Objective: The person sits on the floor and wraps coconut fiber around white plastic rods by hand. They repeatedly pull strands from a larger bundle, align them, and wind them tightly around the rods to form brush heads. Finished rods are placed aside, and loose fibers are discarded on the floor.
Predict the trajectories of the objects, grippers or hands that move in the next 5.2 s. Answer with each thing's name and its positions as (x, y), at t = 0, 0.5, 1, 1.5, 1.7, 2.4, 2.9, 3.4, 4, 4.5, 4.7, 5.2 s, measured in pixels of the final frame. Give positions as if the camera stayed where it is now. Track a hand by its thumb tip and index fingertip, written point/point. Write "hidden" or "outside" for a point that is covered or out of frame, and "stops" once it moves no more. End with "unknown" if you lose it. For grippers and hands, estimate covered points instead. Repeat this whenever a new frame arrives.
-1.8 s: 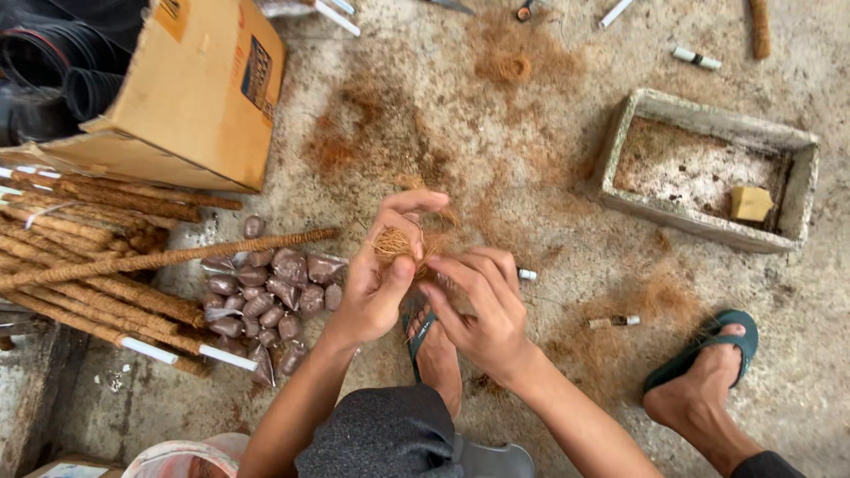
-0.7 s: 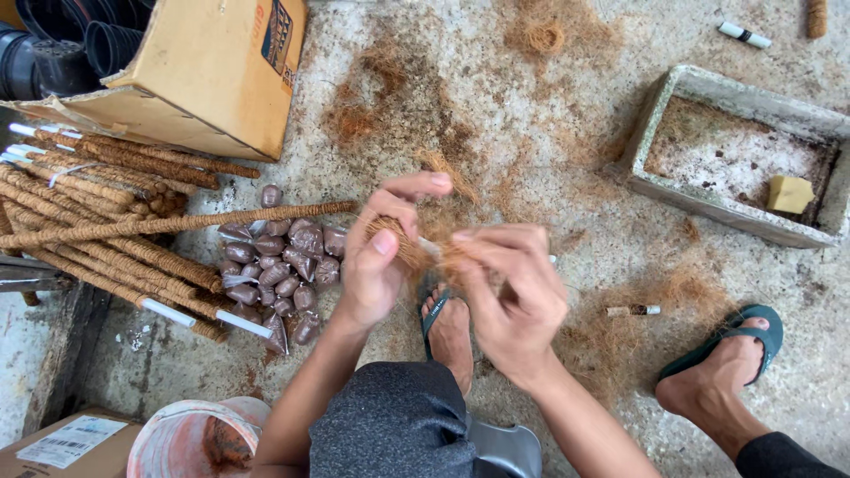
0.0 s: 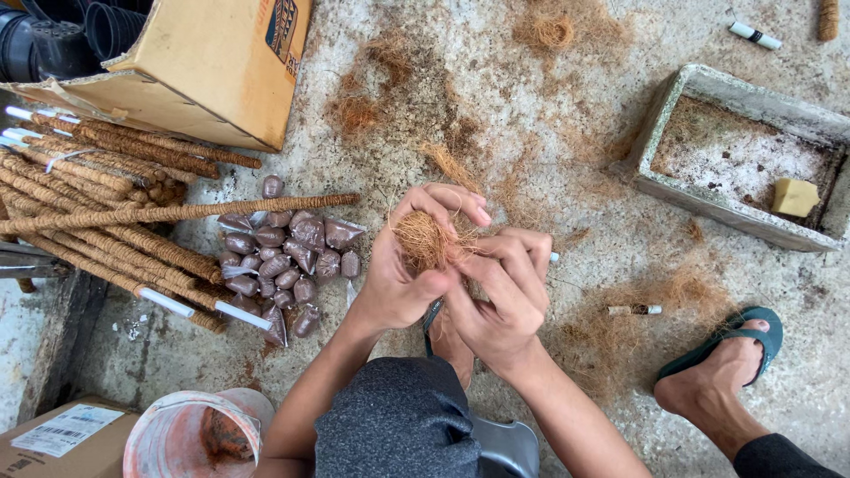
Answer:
white plastic rod: hidden hidden (468, 256) (456, 248) (481, 266) (575, 333) stops
thin wad of coconut fiber: (425, 240) (452, 239) (443, 226) (464, 231) (473, 232) (448, 173) (592, 222) (558, 191) (577, 295) (699, 294) (673, 279) (593, 200)
left hand: (444, 254)/(454, 236) (494, 239)/(442, 187) (459, 237)/(460, 203) (442, 249)/(449, 203) (469, 262)/(475, 227) (438, 191)/(455, 175) (544, 220)/(536, 207) (564, 211)/(545, 180) (677, 225)/(668, 64) (682, 227)/(707, 57) (688, 240)/(640, 89) (579, 145)/(574, 54)
right hand: (448, 262)/(461, 257) (441, 277)/(491, 210) (453, 273)/(482, 219) (498, 252)/(501, 243) (500, 239)/(508, 203) (519, 219)/(528, 217) (601, 216)/(562, 201) (572, 243)/(578, 159) (592, 294)/(563, 211) (686, 340)/(677, 178) (676, 349)/(652, 196) (598, 261)/(551, 171)

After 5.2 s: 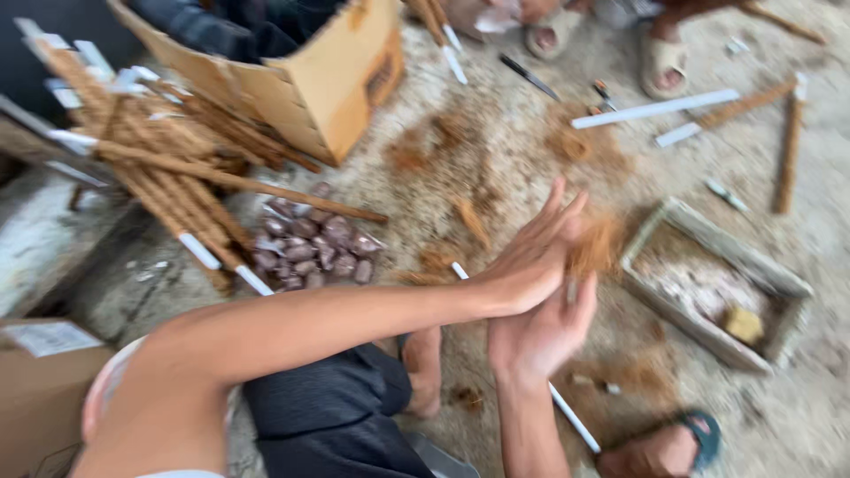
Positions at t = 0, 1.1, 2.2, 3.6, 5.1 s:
thin wad of coconut fiber: (595, 246) (523, 226) (444, 185) (379, 278) (428, 323)
thick tuft of coconut fiber: (471, 220) (471, 220) (471, 220) (509, 227) (654, 284)
left hand: (597, 200)/(602, 160) (511, 188)/(480, 147) (466, 187)/(467, 177) (444, 246)/(458, 226) (599, 286)/(598, 271)
right hand: (590, 285)/(570, 228) (503, 261)/(493, 244) (505, 271)/(515, 266) (501, 228)/(510, 222) (659, 290)/(648, 269)

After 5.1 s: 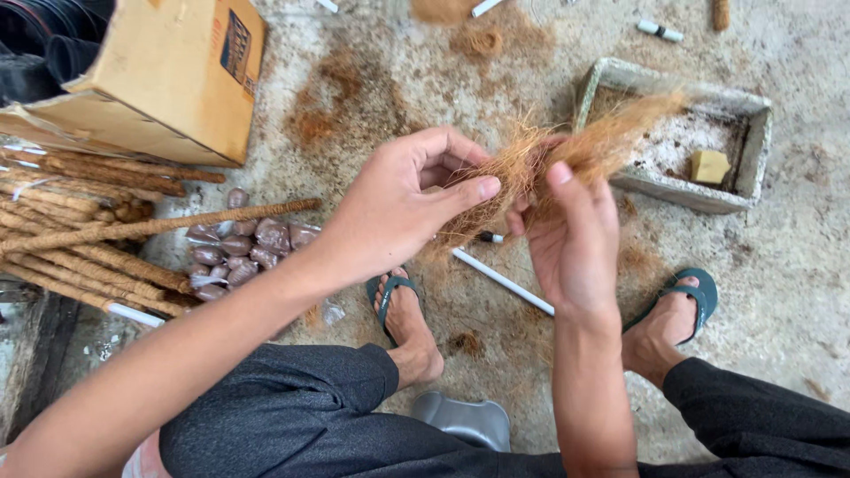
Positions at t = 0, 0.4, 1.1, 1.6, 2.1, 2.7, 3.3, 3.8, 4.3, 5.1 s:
thick tuft of coconut fiber: (558, 162) (541, 170) (514, 180) (518, 181) (524, 179) (517, 200) (508, 188) (503, 194) (479, 209) (520, 188)
left hand: (492, 192)/(492, 172) (478, 198)/(484, 166) (462, 177)/(459, 143) (462, 187)/(453, 143) (443, 190)/(448, 145) (457, 213)/(452, 206) (439, 178)/(440, 176) (453, 184)/(451, 192) (449, 180)/(437, 195) (429, 184)/(441, 165)
right hand: (566, 168)/(551, 145) (500, 183)/(497, 177) (473, 206)/(480, 193) (476, 202)/(485, 197) (494, 212)/(498, 200) (482, 229)/(491, 208) (468, 221)/(471, 215) (463, 234)/(466, 227) (445, 249)/(445, 224) (489, 230)/(491, 209)

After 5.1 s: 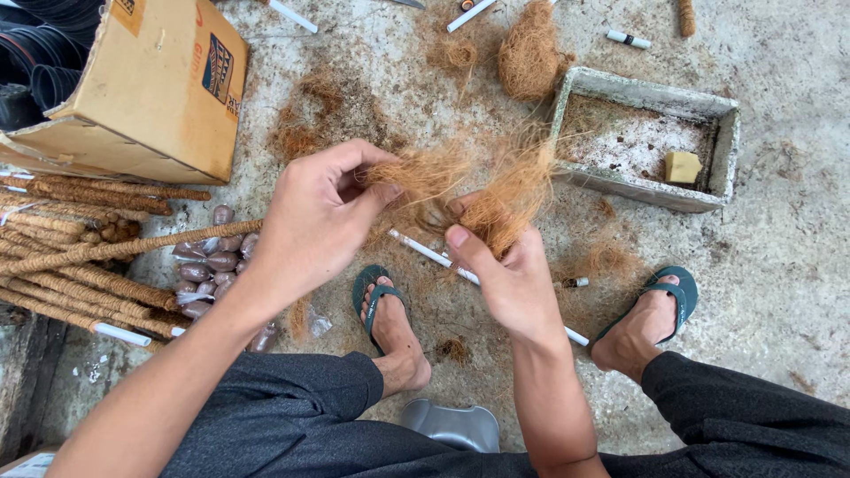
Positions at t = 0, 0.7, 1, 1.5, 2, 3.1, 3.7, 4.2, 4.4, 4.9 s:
thick tuft of coconut fiber: (478, 193) (460, 197) (469, 200) (476, 214) (456, 203) (481, 198) (495, 211) (515, 195) (578, 170) (434, 191)
left hand: (392, 192)/(404, 173) (366, 196)/(387, 180) (354, 182)/(381, 167) (409, 272)/(422, 182) (389, 185)/(403, 189) (391, 223)/(394, 195) (443, 235)/(449, 247) (399, 211)/(411, 224) (381, 194)/(396, 207) (393, 203)/(394, 208)
right hand: (453, 233)/(456, 214) (447, 237)/(441, 229) (473, 256)/(465, 235) (469, 256)/(462, 243) (455, 240)/(450, 232) (482, 221)/(479, 233) (490, 228)/(484, 223) (504, 199)/(507, 216) (536, 165)/(532, 189) (427, 215)/(423, 201)

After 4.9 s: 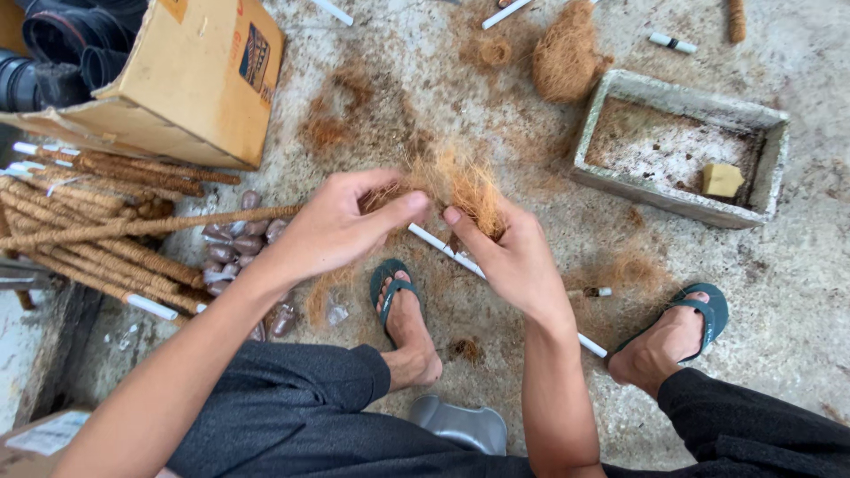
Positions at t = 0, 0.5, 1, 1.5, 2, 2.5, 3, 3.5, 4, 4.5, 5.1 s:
thick tuft of coconut fiber: (458, 193) (449, 201) (438, 211) (452, 202) (446, 197) (517, 183) (506, 168) (512, 197) (576, 203) (717, 165) (598, 201)
left hand: (416, 202)/(417, 207) (423, 205)/(426, 217) (409, 210)/(414, 208) (395, 170)/(402, 173) (370, 132)/(373, 143) (439, 231)/(426, 228) (453, 255)/(433, 266) (396, 155)/(407, 188) (263, 87)/(296, 137) (350, 133)/(362, 145) (463, 248)/(468, 211)
right hand: (450, 216)/(446, 201) (438, 239)/(436, 227) (423, 239)/(416, 233) (432, 233)/(440, 251) (429, 231)/(435, 247) (500, 186)/(507, 210) (479, 179)/(476, 193) (484, 208)/(488, 220) (536, 224)/(541, 235) (712, 186)/(728, 181) (584, 221)/(558, 208)

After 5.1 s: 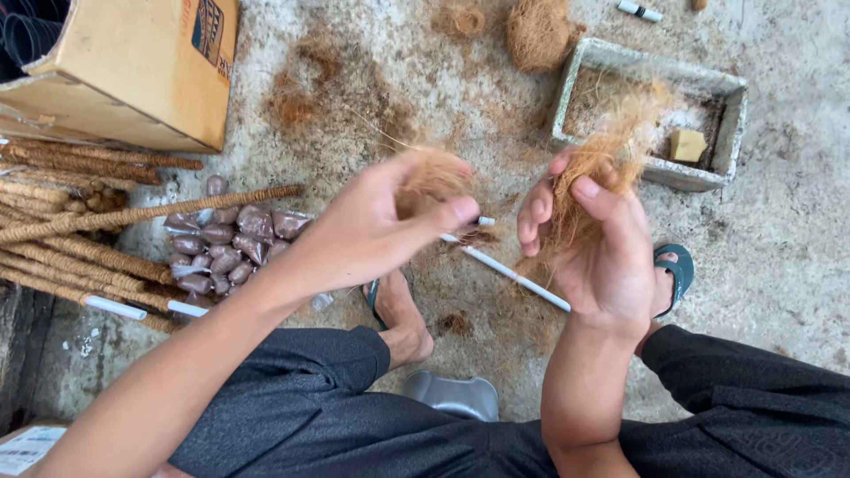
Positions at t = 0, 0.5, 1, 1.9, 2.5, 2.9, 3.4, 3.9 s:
thick tuft of coconut fiber: (600, 162) (628, 190) (679, 187) (448, 140) (519, 144) (544, 206) (514, 194) (610, 188)
left hand: (472, 216)/(469, 180) (418, 207)/(421, 192) (346, 128)/(337, 150) (458, 162)/(468, 128) (495, 221)/(456, 150) (481, 214)/(488, 168) (484, 201)/(506, 127) (550, 242)/(567, 150)
right hand: (587, 183)/(559, 172) (622, 192)/(596, 195) (675, 200)/(641, 203) (495, 184)/(542, 141) (515, 159)/(517, 127) (602, 164)/(526, 99) (520, 223)/(475, 162) (539, 201)/(458, 180)

